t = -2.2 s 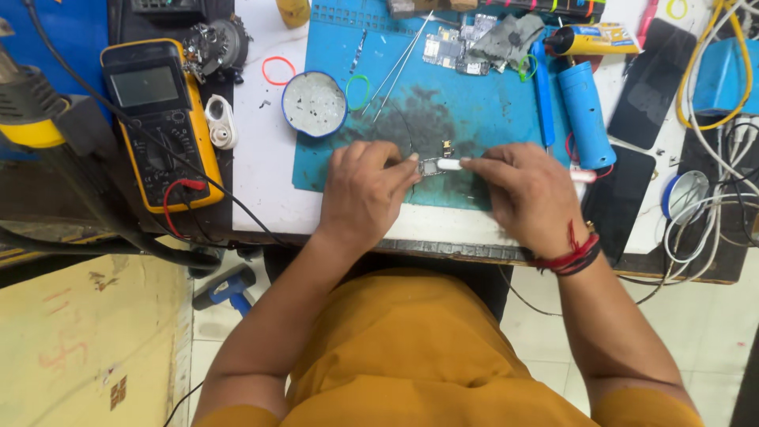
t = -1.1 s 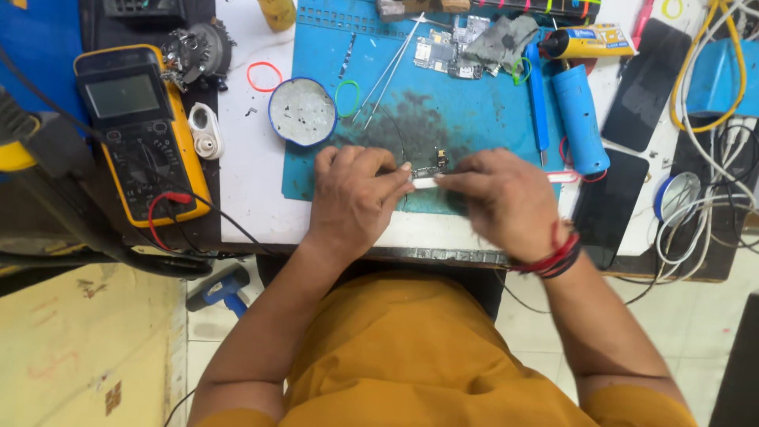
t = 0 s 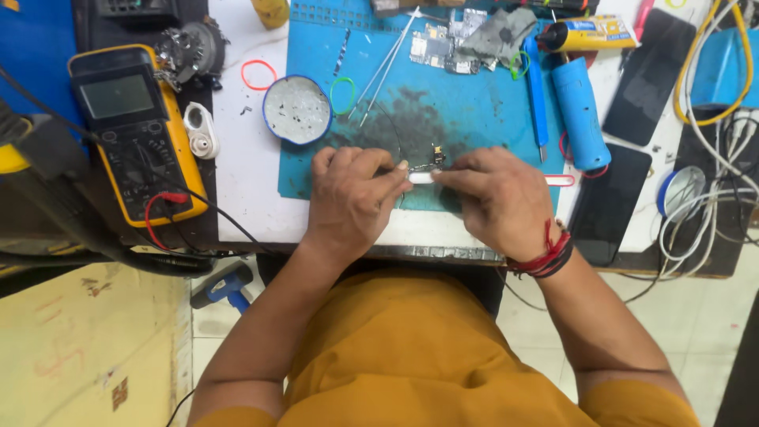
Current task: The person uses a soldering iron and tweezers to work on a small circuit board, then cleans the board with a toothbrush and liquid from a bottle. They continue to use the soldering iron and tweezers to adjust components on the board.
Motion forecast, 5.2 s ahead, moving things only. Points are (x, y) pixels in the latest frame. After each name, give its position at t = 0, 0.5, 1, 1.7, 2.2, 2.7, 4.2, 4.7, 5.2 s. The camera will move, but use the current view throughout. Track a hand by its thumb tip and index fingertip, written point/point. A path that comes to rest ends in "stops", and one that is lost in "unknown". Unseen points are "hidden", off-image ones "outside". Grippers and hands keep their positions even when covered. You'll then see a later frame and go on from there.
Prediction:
red and white toothbrush: (492, 179) (505, 174) (489, 181) (508, 174) (491, 180) (501, 179) (479, 175) (486, 191) (519, 164)
left hand: (407, 187)/(407, 170) (408, 188)/(407, 171) (409, 188)/(407, 171) (409, 189)/(407, 171) (408, 189)/(407, 171) (407, 189)/(406, 173) (414, 175)/(412, 160) (414, 171)/(410, 158) (417, 182)/(407, 151)
right hand: (474, 187)/(443, 171) (471, 182)/(444, 169) (466, 187)/(441, 176) (471, 177)/(448, 167) (469, 186)/(445, 176) (468, 186)/(439, 171) (457, 173)/(434, 144) (453, 172)/(428, 136) (487, 150)/(485, 135)

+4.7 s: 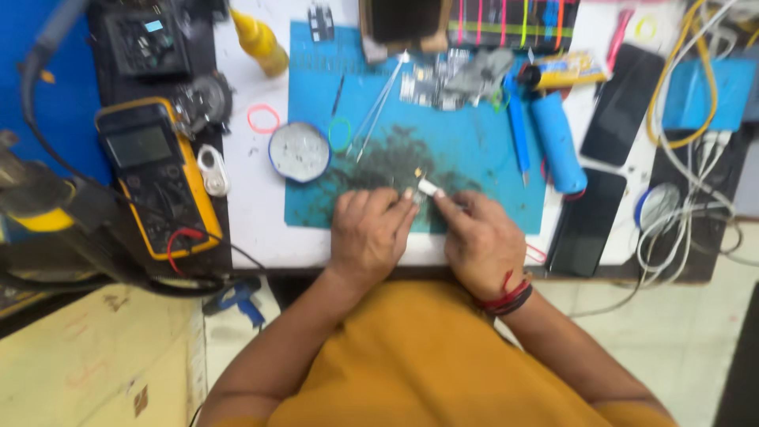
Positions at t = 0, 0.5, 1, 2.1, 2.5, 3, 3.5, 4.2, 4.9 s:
red and white toothbrush: (483, 222) (513, 197) (473, 224) (484, 228) (482, 258) (461, 261) (457, 260) (489, 233) (473, 206)
yellow squeeze bottle: (259, 44) (259, 44) (259, 44) (259, 44) (278, 37) (366, 139) (370, 144) (254, 70) (254, 70)
left hand: (418, 203)/(415, 190) (421, 211)/(412, 184) (416, 208)/(410, 192) (296, 107)/(227, 78) (313, 61)/(279, 38) (382, 148)/(381, 138) (383, 150)/(378, 143) (268, 81)/(205, 51) (413, 217)/(409, 170)
right hand: (454, 203)/(431, 173) (484, 183)/(483, 171) (445, 215)/(429, 194) (488, 209)/(477, 177) (482, 239)/(461, 210) (457, 245)/(433, 213) (454, 246)/(427, 213) (471, 214)/(468, 179) (441, 213)/(420, 195)

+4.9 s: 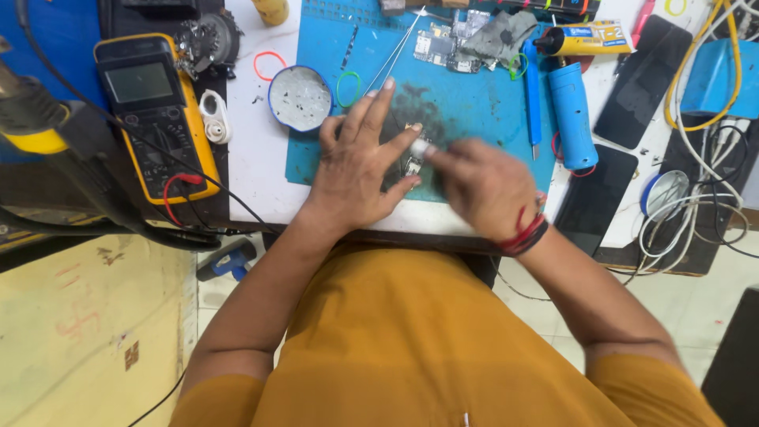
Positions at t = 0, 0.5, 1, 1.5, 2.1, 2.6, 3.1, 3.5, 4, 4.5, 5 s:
red and white toothbrush: (479, 172) (492, 168) (488, 165) (486, 165) (482, 183) (481, 183) (484, 191) (475, 190) (484, 191) (485, 196) (480, 184)
right hand: (446, 178)/(427, 158) (455, 183)/(434, 157) (452, 177)/(430, 152) (447, 175)/(430, 155) (449, 179)/(430, 158) (448, 178)/(429, 157) (454, 177)/(445, 164) (440, 175)/(428, 162) (440, 169)/(431, 160) (439, 179)/(433, 168) (436, 178)/(429, 168)

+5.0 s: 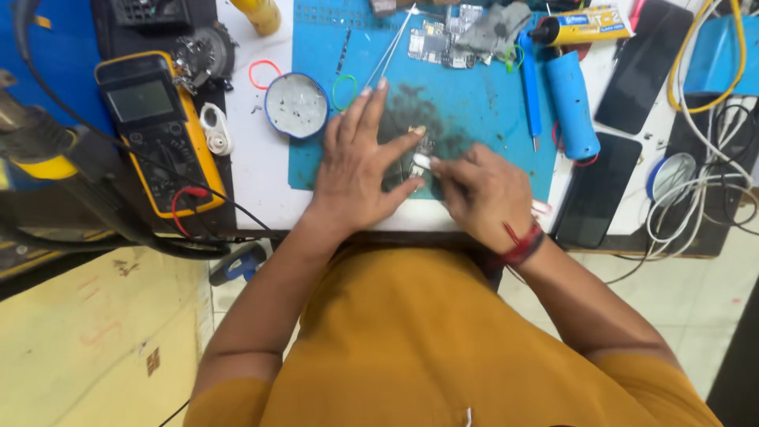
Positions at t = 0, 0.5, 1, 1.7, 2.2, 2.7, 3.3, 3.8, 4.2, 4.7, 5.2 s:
red and white toothbrush: (483, 185) (484, 172) (478, 174) (488, 109) stops
left hand: (420, 189)/(421, 139) (419, 186)/(419, 136) (420, 187)/(420, 137) (418, 184)/(420, 135) (417, 185)/(418, 135) (420, 186)/(417, 137) (418, 186)/(414, 137) (418, 187)/(416, 139) (413, 185)/(414, 137) (413, 194)/(401, 165) (416, 198)/(393, 173)
right hand: (439, 181)/(431, 171) (441, 176)/(432, 168) (442, 175)/(432, 165) (431, 190)/(423, 169) (427, 191)/(423, 166) (445, 175)/(446, 165) (422, 169)/(422, 165) (423, 165)/(423, 162) (546, 183)/(541, 194) unknown

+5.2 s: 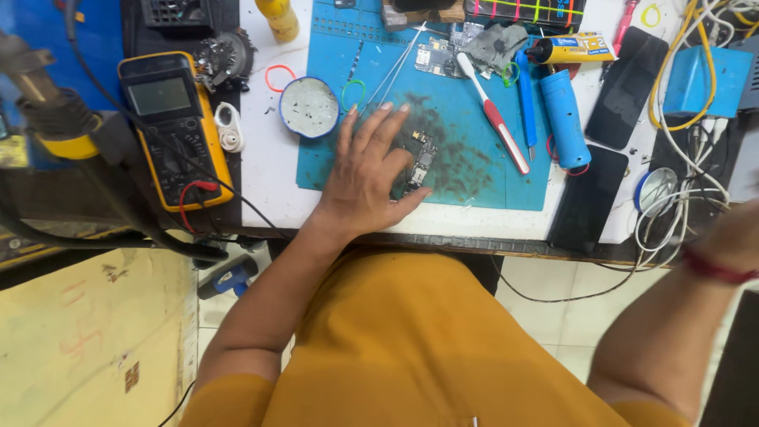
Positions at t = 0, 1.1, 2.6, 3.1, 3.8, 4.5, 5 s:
small circuit board: (421, 163) (431, 149) stops
left hand: (425, 191)/(402, 167) (423, 159)/(419, 147) stops
right hand: outside (478, 181)/(487, 177) (469, 178)/(477, 175) stops

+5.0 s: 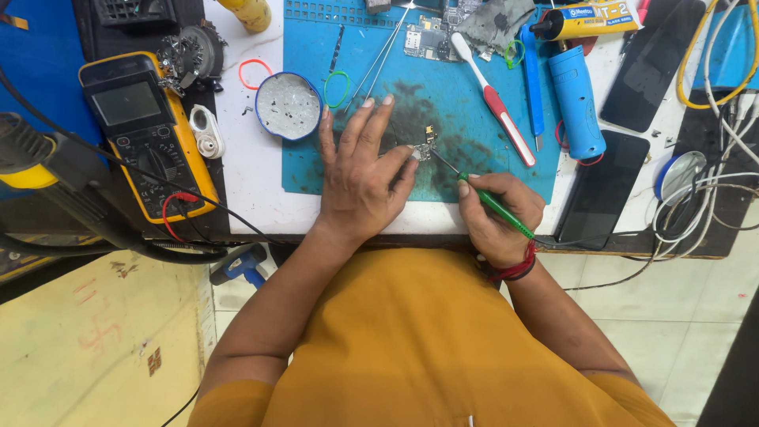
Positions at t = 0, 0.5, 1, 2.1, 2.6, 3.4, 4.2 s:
small circuit board: (422, 150) (422, 150) (422, 150) (403, 152) (407, 156) (415, 164) (415, 164)
green soldering iron: (484, 196) (483, 194) (486, 195) (492, 194) (478, 173) (483, 181) (485, 182)
right hand: (465, 182)/(473, 179) (466, 183)/(475, 180) (467, 181)/(475, 179) (473, 182)/(485, 176) (459, 161)/(469, 153) (462, 168)/(472, 166) (463, 169)/(473, 167)

